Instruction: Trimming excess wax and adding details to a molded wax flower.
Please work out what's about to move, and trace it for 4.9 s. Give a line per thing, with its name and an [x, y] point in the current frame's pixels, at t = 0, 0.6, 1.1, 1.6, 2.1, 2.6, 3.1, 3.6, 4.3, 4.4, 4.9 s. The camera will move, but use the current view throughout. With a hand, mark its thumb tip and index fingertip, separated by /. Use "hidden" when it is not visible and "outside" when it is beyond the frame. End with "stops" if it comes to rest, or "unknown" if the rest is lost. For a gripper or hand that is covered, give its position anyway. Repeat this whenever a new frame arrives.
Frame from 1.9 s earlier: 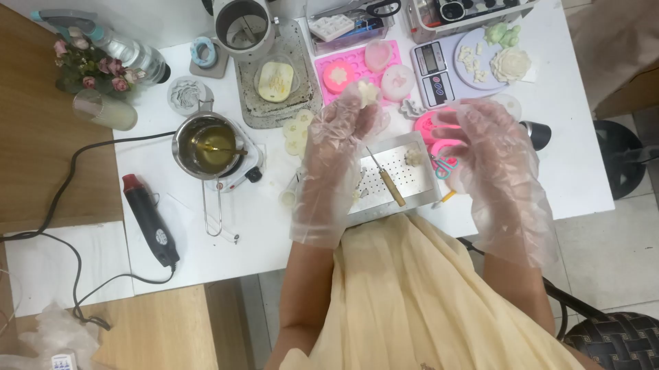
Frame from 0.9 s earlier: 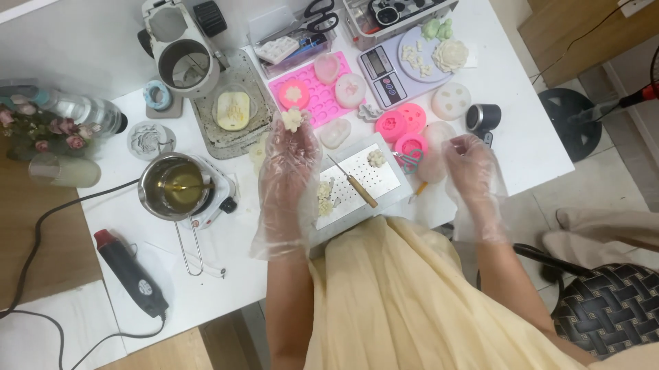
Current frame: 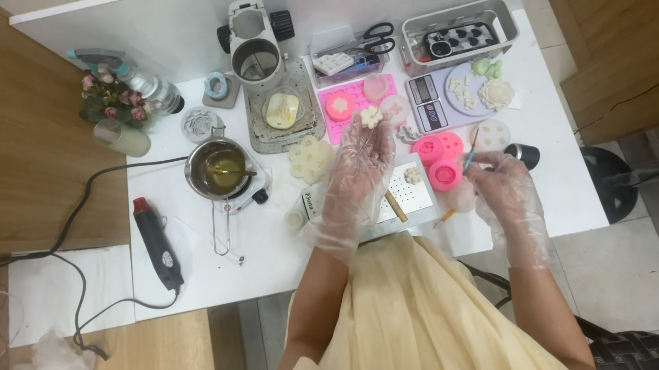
cream wax flower: [371, 117] [377, 116] [382, 114] [383, 124] [386, 135] [388, 144] stops
small teal-handled scissors: [471, 154] [439, 152] [421, 147] [411, 150] [410, 155] [412, 164] stops
left hand: [354, 116]/[370, 116] [359, 119]/[376, 114] [364, 120]/[381, 116] [365, 130]/[379, 123] [369, 135]/[383, 134] [370, 148]/[381, 138] [371, 147]/[386, 140] [374, 146]/[389, 144] [377, 143]/[389, 142] stops
right hand: [469, 173]/[473, 164] [437, 161]/[442, 151] [423, 166]/[445, 145] [417, 165]/[430, 154] [416, 172]/[429, 165] [420, 183]/[433, 172] [421, 186]/[431, 176] stops

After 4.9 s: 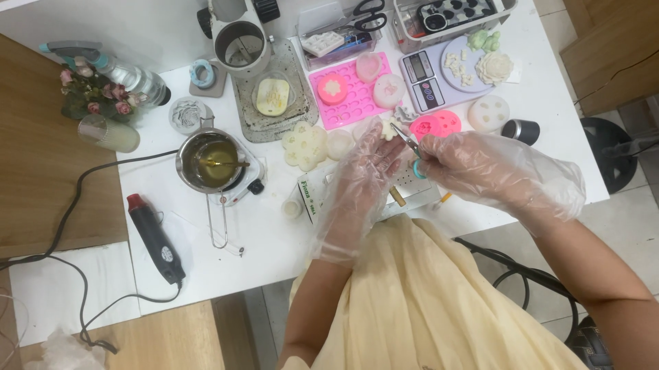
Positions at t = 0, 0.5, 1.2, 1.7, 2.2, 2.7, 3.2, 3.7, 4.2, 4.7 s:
cream wax flower: [389, 128] [394, 126] [403, 127] [403, 124] [386, 114] [394, 116] [394, 111] [415, 121] [430, 146] [419, 150]
small teal-handled scissors: [414, 147] [415, 150] [419, 147] [421, 143] [460, 139] [452, 149] [442, 143] stops
left hand: [371, 129]/[382, 121] [376, 128]/[388, 121] [383, 128]/[396, 120] [385, 125]/[396, 126] [371, 117]/[383, 108] [403, 133]/[389, 102] [370, 114]/[391, 101] [395, 121]/[418, 125] [420, 159]/[418, 114] [404, 141]/[419, 132]
right hand: [420, 170]/[429, 163] [424, 171]/[439, 160] [430, 171]/[441, 164] [431, 167]/[440, 164] [456, 152]/[467, 147] [461, 154]/[461, 154] [447, 117]/[450, 97] [414, 141]/[421, 108] [426, 150]/[440, 135] [424, 153]/[434, 153]

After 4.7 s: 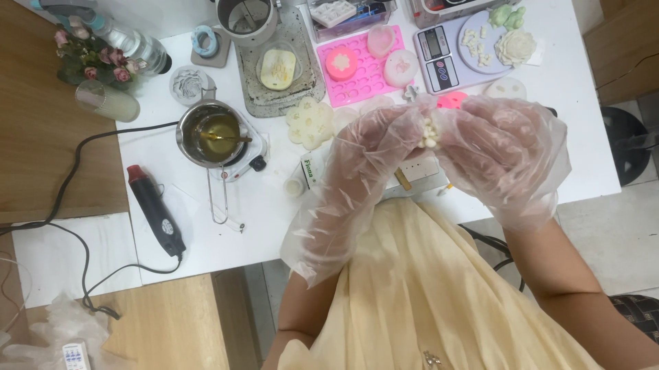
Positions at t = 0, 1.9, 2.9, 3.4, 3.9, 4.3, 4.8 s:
cream wax flower: [429, 131] [267, 143] [270, 158] [275, 151] [271, 143] [232, 139] [211, 141]
long gold spoon: [226, 138] [226, 138] [226, 138] [226, 138] [226, 138] [226, 138] [234, 116]
left hand: [414, 120]/[430, 112] [250, 149]/[258, 135] [252, 161]/[261, 150] [257, 156]/[266, 141] [255, 149]/[262, 137] [216, 145]/[223, 132] [198, 147]/[206, 137]

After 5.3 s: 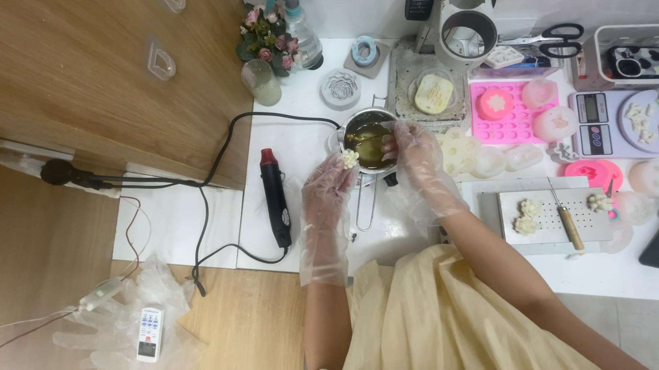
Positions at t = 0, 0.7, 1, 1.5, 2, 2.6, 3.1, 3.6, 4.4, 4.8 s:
cream wax flower: [349, 158] [347, 154] [354, 145] [370, 132] [364, 132] [345, 136] [363, 129] stops
long gold spoon: [375, 137] [396, 131] [410, 124] [420, 120] [419, 122] [419, 117] [408, 123] [407, 125] [409, 119] [439, 99]
left hand: [335, 164]/[338, 154] [334, 157]/[337, 147] [341, 149]/[343, 138] [353, 136]/[357, 128] [350, 137]/[353, 127] [330, 141]/[333, 131] [348, 133]/[351, 122] [350, 131]/[354, 121] [349, 131]/[355, 121] [345, 131]/[349, 122]
right hand: [396, 124]/[388, 128] [435, 120]/[425, 125] [454, 109]/[444, 114] [483, 101]/[467, 103] [479, 100]/[462, 105] [473, 100]/[459, 103] [476, 107]/[454, 112] [465, 109]/[449, 116] [477, 104]/[457, 112] [495, 85]/[486, 98]

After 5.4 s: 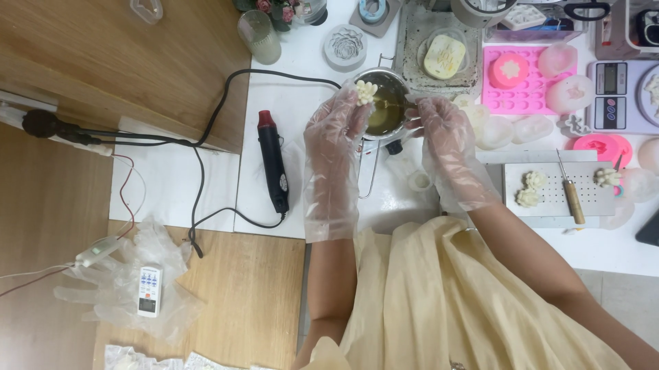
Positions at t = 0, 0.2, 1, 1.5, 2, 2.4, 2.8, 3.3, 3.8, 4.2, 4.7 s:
cream wax flower: [366, 92] [367, 91] [379, 93] [394, 102] [457, 124] [492, 144] [487, 162] [478, 169] [488, 166] [494, 164] [496, 162]
left hand: [348, 94]/[352, 83] [348, 95]/[354, 83] [363, 96]/[365, 83] [377, 103]/[380, 93] [442, 118]/[444, 112] [481, 139]/[481, 135] [480, 155]/[478, 152] [471, 161]/[468, 159] [482, 154]/[476, 156] [488, 153]/[481, 158] [488, 143]/[484, 153]
right hand: [426, 101]/[417, 102] [421, 109]/[413, 110] [433, 120]/[427, 117] [475, 125]/[470, 115] [607, 186]/[606, 175] [621, 199]/[620, 189] [635, 203]/[624, 190] [636, 199]/[622, 187] [637, 197]/[624, 185] [627, 194]/[617, 185] [627, 194]/[620, 184]

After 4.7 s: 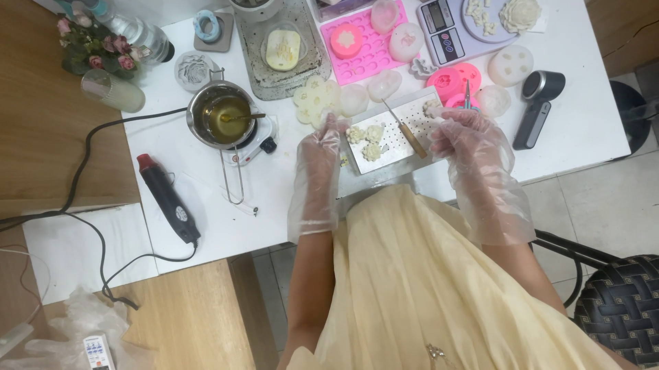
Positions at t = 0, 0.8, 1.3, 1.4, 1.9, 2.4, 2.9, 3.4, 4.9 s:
cream wax flower: [371, 151] [371, 151] [371, 151] [371, 151] [371, 151] [381, 151] [386, 160] [375, 155] [408, 45]
wooden-handled awl: [407, 133] [407, 133] [407, 133] [407, 133] [407, 133] [407, 133] [407, 133] [407, 133] [447, 134]
left hand: [334, 118]/[344, 126] [350, 162]/[327, 147] [370, 158]/[347, 136] [371, 157]/[347, 135] [384, 148]/[360, 139] [398, 153]/[377, 146] [400, 160]/[381, 150] [397, 159]/[363, 145] [384, 47]/[406, 32]
right hand: [448, 123]/[444, 116] [467, 101]/[473, 81] [497, 128]/[503, 120] [506, 127]/[511, 119] [496, 125]/[499, 122] [499, 100]/[499, 99] [486, 92]/[489, 93] [473, 87]/[470, 92] [454, 161]/[445, 134]

